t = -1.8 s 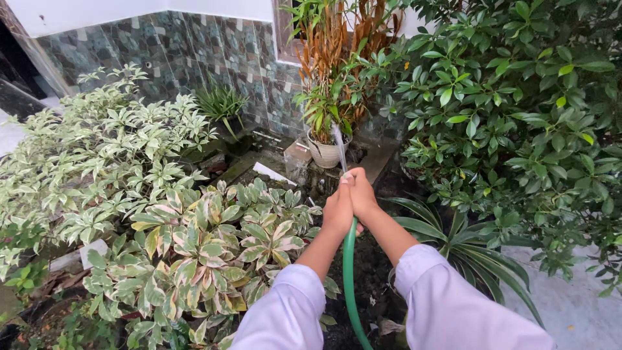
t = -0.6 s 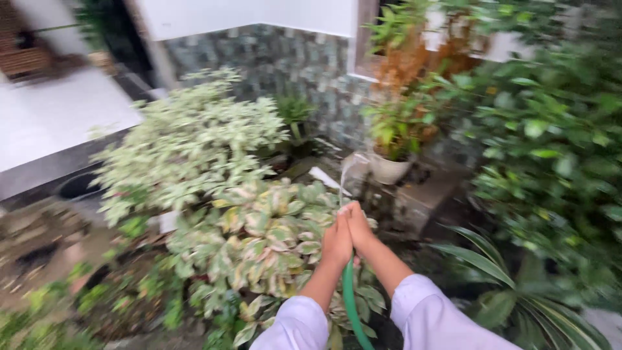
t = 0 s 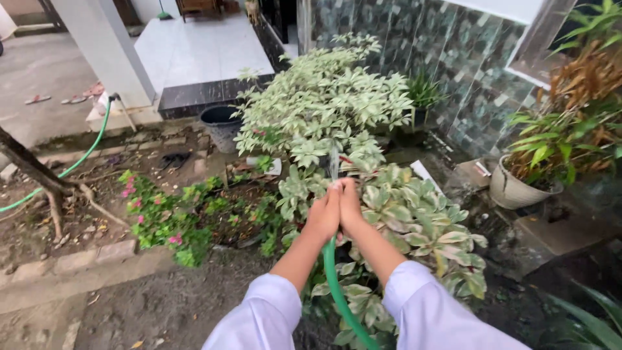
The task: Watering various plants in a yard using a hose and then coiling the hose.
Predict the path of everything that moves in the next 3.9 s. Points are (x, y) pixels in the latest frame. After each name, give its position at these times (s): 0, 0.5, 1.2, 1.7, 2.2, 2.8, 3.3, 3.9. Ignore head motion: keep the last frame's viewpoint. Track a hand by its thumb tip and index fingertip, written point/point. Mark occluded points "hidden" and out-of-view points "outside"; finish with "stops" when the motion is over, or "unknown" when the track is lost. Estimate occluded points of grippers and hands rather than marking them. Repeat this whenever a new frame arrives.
green garden hose: (333, 287) (260, 274) (226, 212) (205, 184) (139, 187) (92, 143) (105, 122) (132, 102)
left hand: (336, 184)/(344, 199) (251, 176)/(267, 187) (231, 147)/(245, 158) (207, 105)/(228, 118) (135, 113)/(162, 127) (99, 81)/(128, 84) (112, 68)/(139, 74) (136, 62)/(158, 69)
right hand: (336, 184)/(336, 187) (269, 177)/(275, 176) (263, 154)/(268, 155) (251, 125)/(256, 128) (204, 137)/(209, 141) (154, 96)/(160, 99) (163, 90)/(170, 94) (187, 94)/(189, 98)

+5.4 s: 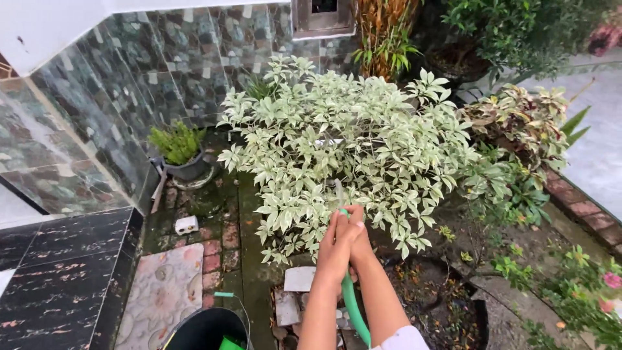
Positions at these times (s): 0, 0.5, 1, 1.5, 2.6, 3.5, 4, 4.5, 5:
green garden hose: (351, 303) (357, 302) (356, 303) (359, 300) (362, 297) (382, 308) (403, 324) (397, 338) (402, 348)
left hand: (355, 227)/(337, 212) (365, 223)/(343, 208) (361, 222)/(339, 210) (364, 219)/(341, 207) (378, 220)/(355, 207) (392, 223)/(363, 211) (418, 231)/(378, 213) (412, 243)/(372, 223) (419, 251)/(377, 227)
right hand: (340, 215)/(346, 211) (348, 210)/(353, 205) (343, 212)/(348, 209) (345, 210)/(349, 207) (357, 208)/(360, 208) (367, 213)/(369, 210) (382, 214)/(382, 211) (372, 222)/(373, 218) (381, 228)/(383, 224)

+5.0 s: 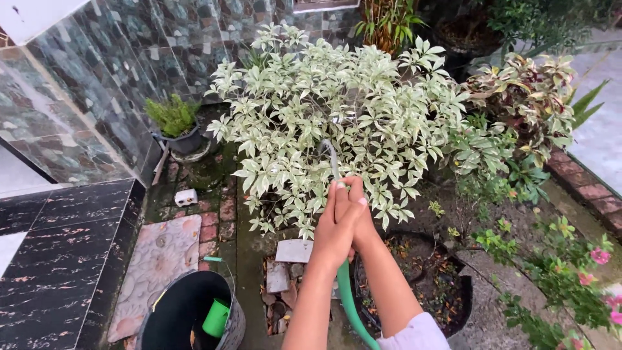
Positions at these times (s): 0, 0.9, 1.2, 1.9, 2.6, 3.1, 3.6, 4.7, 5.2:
green garden hose: (346, 297) (346, 289) (348, 288) (345, 282) stops
left hand: (361, 203)/(333, 184) (362, 199)/(334, 181) (364, 197)/(337, 180) (360, 192)/(334, 177) stops

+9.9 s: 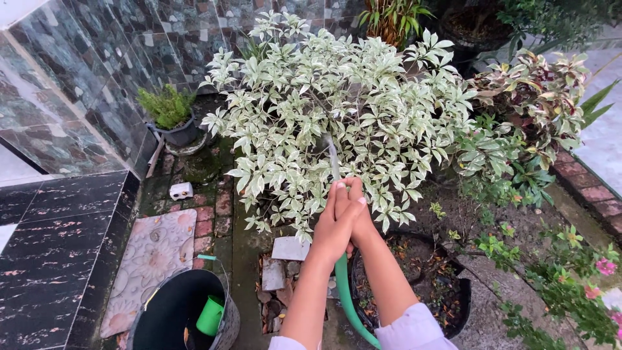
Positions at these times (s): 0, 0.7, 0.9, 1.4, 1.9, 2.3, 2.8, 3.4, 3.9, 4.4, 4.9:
green garden hose: (344, 293) (343, 293) (344, 295) (344, 297) (344, 301) (345, 308) (346, 314) (349, 311) (346, 309) stops
left hand: (361, 202)/(334, 182) (362, 203)/(332, 185) (363, 205)/(333, 184) (363, 207)/(333, 186) (364, 211)/(333, 189) (364, 217)/(333, 193) (366, 222)/(335, 197) (368, 219)/(335, 195) (365, 217)/(334, 194) stops

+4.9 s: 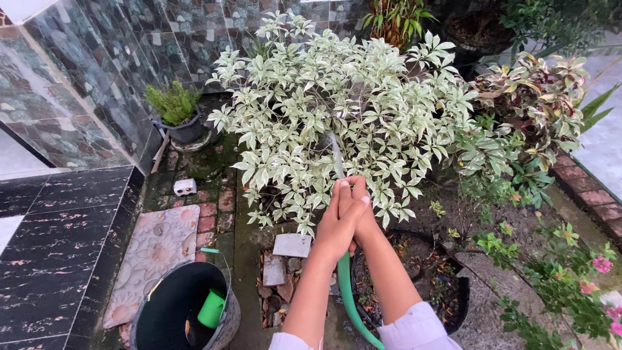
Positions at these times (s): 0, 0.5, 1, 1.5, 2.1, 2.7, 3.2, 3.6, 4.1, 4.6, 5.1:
green garden hose: (346, 291) (343, 291) (352, 292) (336, 292) (345, 295) (334, 301) (317, 300) (245, 276) (157, 234) (167, 184) (196, 156)
left hand: (365, 201)/(336, 182) (360, 200)/(331, 182) (374, 201)/(345, 181) (348, 199)/(320, 182) (366, 204)/(340, 184) (348, 210)/(321, 188) (322, 208)/(296, 189) (227, 191)/(210, 176) (113, 146)/(108, 138) (131, 108)/(122, 111) (162, 86)/(151, 96)
right hand: (343, 183)/(346, 182) (339, 183)/(341, 183) (352, 184)/(355, 182) (329, 183)/(333, 182) (346, 185)/(349, 183) (328, 189)/(332, 187) (305, 188)/(310, 186) (221, 179)/(227, 177) (127, 141)/(135, 142) (140, 115)/(146, 119) (169, 103)/(174, 107)

